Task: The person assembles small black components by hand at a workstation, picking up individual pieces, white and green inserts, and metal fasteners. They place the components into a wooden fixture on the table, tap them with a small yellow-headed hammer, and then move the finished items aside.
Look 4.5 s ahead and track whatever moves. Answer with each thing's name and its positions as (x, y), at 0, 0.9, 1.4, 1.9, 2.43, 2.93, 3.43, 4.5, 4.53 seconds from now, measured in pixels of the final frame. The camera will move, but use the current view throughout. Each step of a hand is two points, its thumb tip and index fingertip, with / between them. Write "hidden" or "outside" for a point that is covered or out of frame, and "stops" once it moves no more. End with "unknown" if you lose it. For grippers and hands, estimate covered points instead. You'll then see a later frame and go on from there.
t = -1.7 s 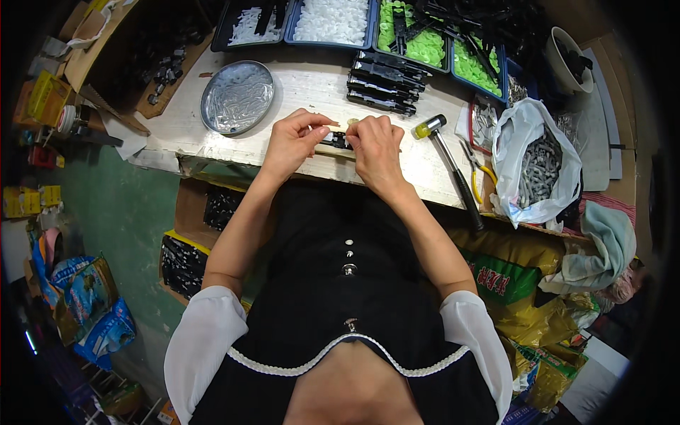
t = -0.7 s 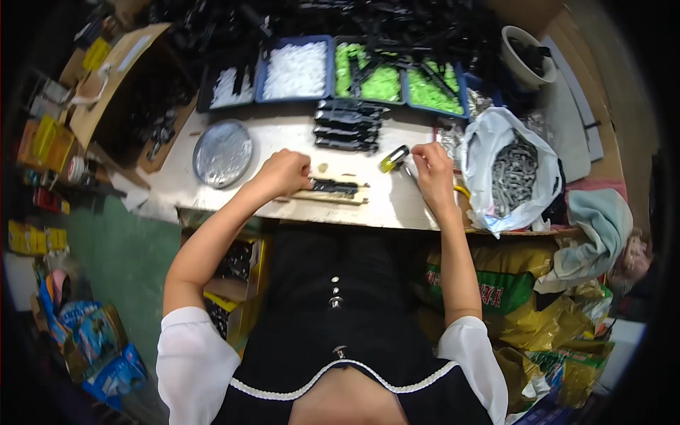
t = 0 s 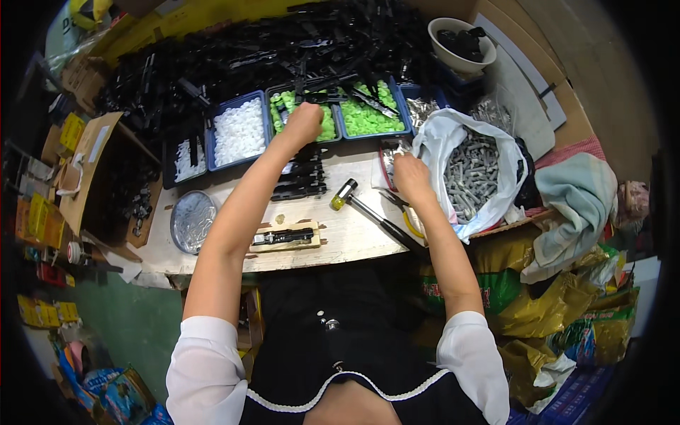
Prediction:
small green insert: hidden (304, 233) (299, 252) (286, 243) (277, 236) hidden hidden hidden hidden
thin metal pin: hidden (366, 186) (299, 245) (287, 242) hidden hidden hidden hidden hidden
left hand: (319, 128)/(316, 123) (301, 239)/(306, 226) (295, 255)/(300, 246) (276, 243)/(282, 241) (268, 240)/(263, 227) (280, 244)/(279, 233) (277, 242)/(277, 222) (281, 241)/(281, 230) (282, 238)/(282, 229)
right hand: (403, 167)/(401, 163) (370, 184)/(368, 182) (301, 242)/(301, 240) (294, 245)/(293, 239) (290, 237)/(289, 234) (302, 220)/(299, 214) (345, 223)/(346, 218) (317, 215)/(316, 211) (322, 214)/(321, 209)

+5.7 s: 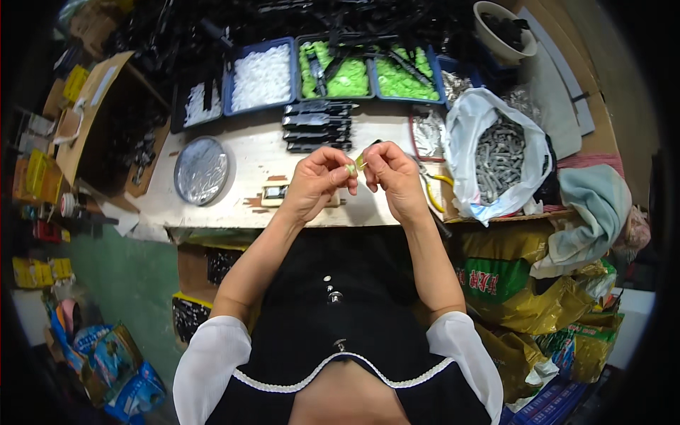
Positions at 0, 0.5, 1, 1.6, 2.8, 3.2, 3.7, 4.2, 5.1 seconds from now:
black plastic housing: (289, 192) hidden hidden hidden (293, 196) (305, 193) (305, 195) (293, 194) (293, 194)
small green insert: (351, 169) (312, 192) (309, 194) (305, 188) hidden hidden hidden (289, 194) (289, 194)
thin metal pin: (362, 165) (319, 188) (314, 190) (312, 184) hidden hidden hidden hidden hidden
left hand: (344, 171)/(346, 163) (309, 194)/(309, 188) (306, 196)/(305, 189) (303, 191)/(304, 184) (295, 199)/(293, 193) (299, 196)/(297, 187) (305, 202)/(305, 196) (214, 117)/(205, 111) (191, 151)/(192, 145)
right hand: (373, 153)/(369, 156) (321, 176)/(324, 182) (316, 178)/(316, 186) (319, 192)/(320, 187) (311, 192)/(307, 189) (485, 136)/(485, 133) (487, 147)/(493, 140) (481, 143)/(490, 139) (509, 129)/(506, 131)

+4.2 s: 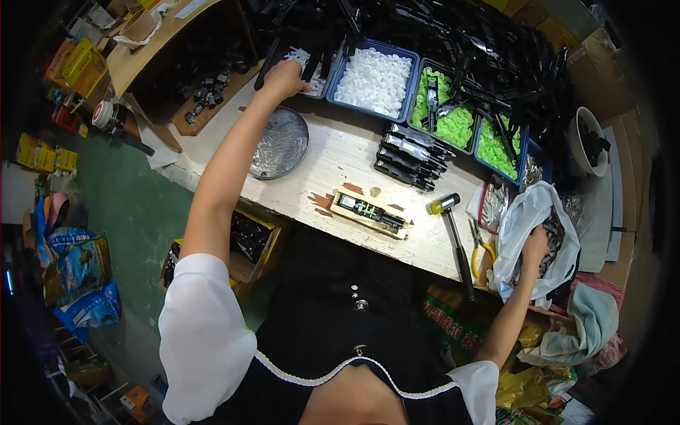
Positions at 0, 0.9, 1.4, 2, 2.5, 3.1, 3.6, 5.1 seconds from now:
gray plastic piece: hidden hidden hidden (400, 199) (378, 193) (365, 210) (404, 222) (388, 217)
thin white rod with spring: hidden (272, 115) (295, 115) (327, 151) (360, 180) (355, 202) (359, 199) (372, 211)
left hand: (304, 89)/(296, 79) (271, 115)/(275, 110) (295, 116)/(299, 113) (316, 148)/(319, 143) (350, 179)/(354, 173) (351, 192)/(353, 191) (368, 204)/(370, 191) (367, 216)/(366, 216)
right hand: (527, 227)/(535, 226) (555, 228)/(551, 227) (525, 223)/(527, 208) (403, 207)/(405, 192) (382, 201)/(386, 192) (378, 217)/(373, 206) (413, 226)/(414, 221) (400, 219)/(410, 225)

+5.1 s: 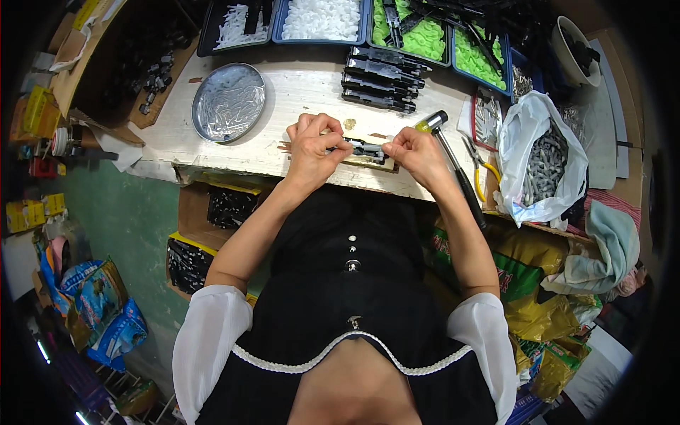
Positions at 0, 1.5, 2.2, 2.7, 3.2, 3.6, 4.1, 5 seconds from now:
yellow-headed hammer: (456, 167) (456, 167) (456, 167) (456, 167) (446, 164) (422, 180) (421, 188) (402, 127)
black plastic housing: (358, 150) (353, 146) (340, 142) (349, 148) (358, 149) (359, 149) (359, 149) (348, 149)
black plastic cover: (392, 22) (441, 74) (345, 141) (350, 144) (358, 145) (360, 146) (359, 146) (348, 145)
left hand: (347, 152)/(345, 152) (335, 151)/(335, 131) (308, 148)/(306, 126) (319, 149)/(333, 128) (317, 147)/(348, 136) (317, 151)/(347, 139) (327, 155)/(348, 142) (340, 168)/(349, 154)
right hand: (384, 148)/(397, 153) (431, 51)/(426, 50) (333, 147)/(330, 128) (385, 138)/(387, 114) (441, 154)/(444, 139) (407, 166)/(410, 152) (395, 171)/(403, 167) (371, 121)/(373, 117)

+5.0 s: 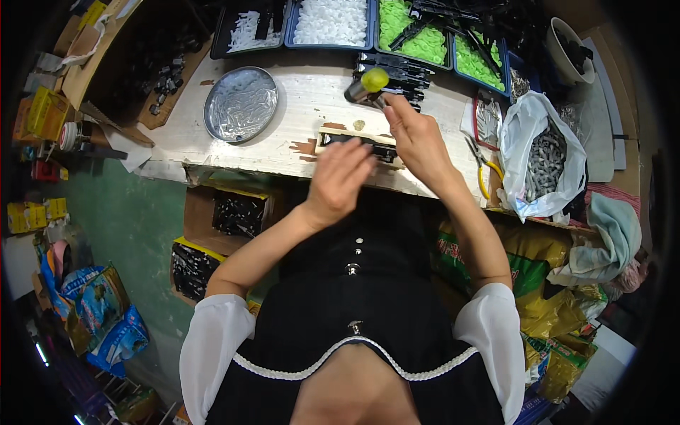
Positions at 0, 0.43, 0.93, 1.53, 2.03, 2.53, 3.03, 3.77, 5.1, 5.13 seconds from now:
yellow-headed hammer: (412, 124) (394, 147) (466, 171) stops
black plastic housing: (360, 148) (354, 142) (384, 132) (388, 115) stops
black plastic cover: (360, 143) (354, 138) (384, 129) (388, 112) stops
black plastic housing: hidden hidden hidden hidden hidden hidden (336, 148) (347, 148) (359, 141) (361, 140)
small metal cap: hidden hidden hidden hidden hidden hidden hidden (180, 99) (190, 118) (190, 118)
left hand: (351, 167)/(361, 153) (364, 180)/(377, 166) (361, 136)/(371, 125) (315, 108)/(316, 97) (188, 139)/(187, 134) (187, 115)/(184, 111) (195, 82)/(186, 79) (184, 100)/(180, 94) (328, 135)/(325, 131) (328, 135)/(325, 131)
right hand: (382, 121)/(383, 118) (369, 136)/(368, 128) (457, 155)/(455, 141) outside outside (466, 65)/(465, 54) (362, 155)/(350, 141) (359, 161)/(343, 131) (366, 146)/(364, 134) (372, 142)/(371, 132)

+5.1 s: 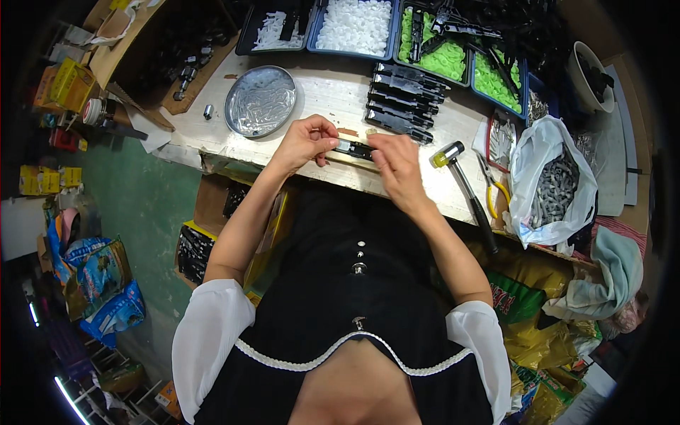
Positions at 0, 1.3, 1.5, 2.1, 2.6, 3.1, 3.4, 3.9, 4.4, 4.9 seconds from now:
black plastic housing: (361, 151) (377, 158) (377, 158) (377, 158) (377, 158) (377, 158) (356, 154) (376, 155) (365, 155) (365, 155)
small white insert: hidden hidden (366, 107) (371, 149) (373, 144) (376, 141) (354, 147) hidden hidden hidden
thin metal pin: hidden hidden (452, 131) (378, 141) (371, 146) hidden hidden hidden hidden hidden
left hand: (338, 141)/(336, 137) (357, 33)/(361, 34) (364, 109)/(372, 97) (372, 154)/(378, 132) (367, 153)/(372, 137) (359, 142)/(360, 129) (349, 141)/(351, 132) (355, 149)/(352, 134) (401, 48)/(402, 47) (396, 43)/(399, 43)
right hand: (379, 153)/(379, 142) (506, 132)/(502, 125) (457, 130)/(454, 121) (385, 138)/(377, 134) (381, 147)/(380, 141) (377, 143)/(380, 143) (364, 150)/(364, 148) (430, 129)/(428, 123) (498, 140)/(498, 132) (505, 141)/(503, 139)

